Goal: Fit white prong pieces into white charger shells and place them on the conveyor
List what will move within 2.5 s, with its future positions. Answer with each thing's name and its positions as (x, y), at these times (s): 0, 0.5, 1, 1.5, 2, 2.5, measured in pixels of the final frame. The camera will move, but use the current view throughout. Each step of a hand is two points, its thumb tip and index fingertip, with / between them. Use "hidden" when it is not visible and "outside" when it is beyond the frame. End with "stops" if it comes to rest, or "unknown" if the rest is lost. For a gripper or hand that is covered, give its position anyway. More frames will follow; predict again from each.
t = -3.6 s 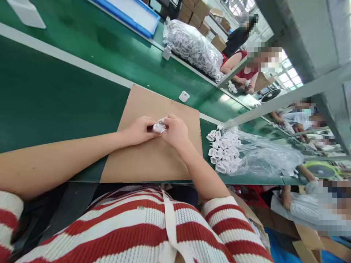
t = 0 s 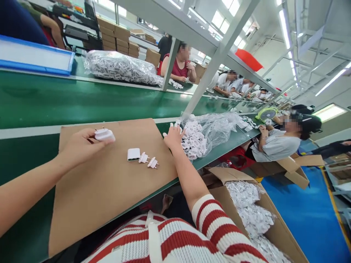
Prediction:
white charger shell: (105, 137) (92, 108) (61, 115) stops
white prong piece: (103, 131) (90, 104) (53, 113) stops
white charger shell: (133, 154) (133, 154) (136, 158) (123, 154) (126, 158) (125, 160)
white prong piece: hidden (168, 130) (155, 137) (143, 154) (136, 154) (125, 156)
left hand: (114, 142)/(107, 138) (101, 109)/(87, 108) (138, 164)/(143, 155) (124, 155)/(128, 153) (129, 164)/(127, 160) (127, 165)/(125, 165)
right hand: (166, 133)/(169, 126) (166, 129)/(167, 127) (155, 141)/(154, 133) (144, 154)/(141, 149) (136, 154)/(133, 154) (130, 156)/(127, 161)

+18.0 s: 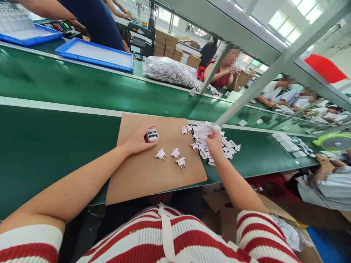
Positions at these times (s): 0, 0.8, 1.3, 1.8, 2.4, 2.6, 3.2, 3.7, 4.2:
white charger shell: (153, 138) (153, 142) (159, 147) (157, 179) (138, 188) (137, 187) (140, 177) (142, 175) (144, 174)
white charger shell: (202, 131) (168, 136) stops
white prong piece: (161, 154) (162, 155) (178, 154) (169, 165) (153, 172) (151, 172) (151, 169) stops
left hand: (156, 143)/(155, 126) (156, 142)/(156, 134) (158, 144)/(159, 139) (164, 174)/(160, 164) (161, 174)/(160, 171) stops
right hand: (202, 137)/(205, 127) (167, 158)/(165, 152) (176, 156)/(174, 147) (169, 163)/(166, 159) (166, 168)/(162, 173) stops

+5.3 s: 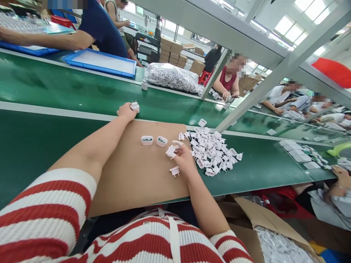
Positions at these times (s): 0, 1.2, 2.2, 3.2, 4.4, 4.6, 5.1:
white charger shell: (135, 109) (92, 110) stops
white charger shell: (147, 140) (147, 161) (151, 160) (119, 107) stops
white charger shell: (202, 123) (202, 123) (202, 123) (168, 116) (161, 164) stops
white prong piece: (134, 104) (5, 108) stops
white prong piece: (171, 152) (154, 153) (152, 153) (114, 104) stops
white prong piece: (175, 171) (175, 171) hidden (186, 163) (163, 161) stops
left hand: (143, 109)/(133, 104) (153, 164)/(151, 163) (154, 163)/(152, 159) (166, 119)/(168, 111) (163, 171)/(161, 170) (163, 171)/(160, 171) (163, 171)/(161, 167)
right hand: (168, 154)/(172, 143) (160, 159)/(151, 159) (157, 161)/(156, 149) (186, 163)/(189, 155) (168, 166)/(160, 166) (169, 166)/(162, 168) (168, 163)/(168, 151)

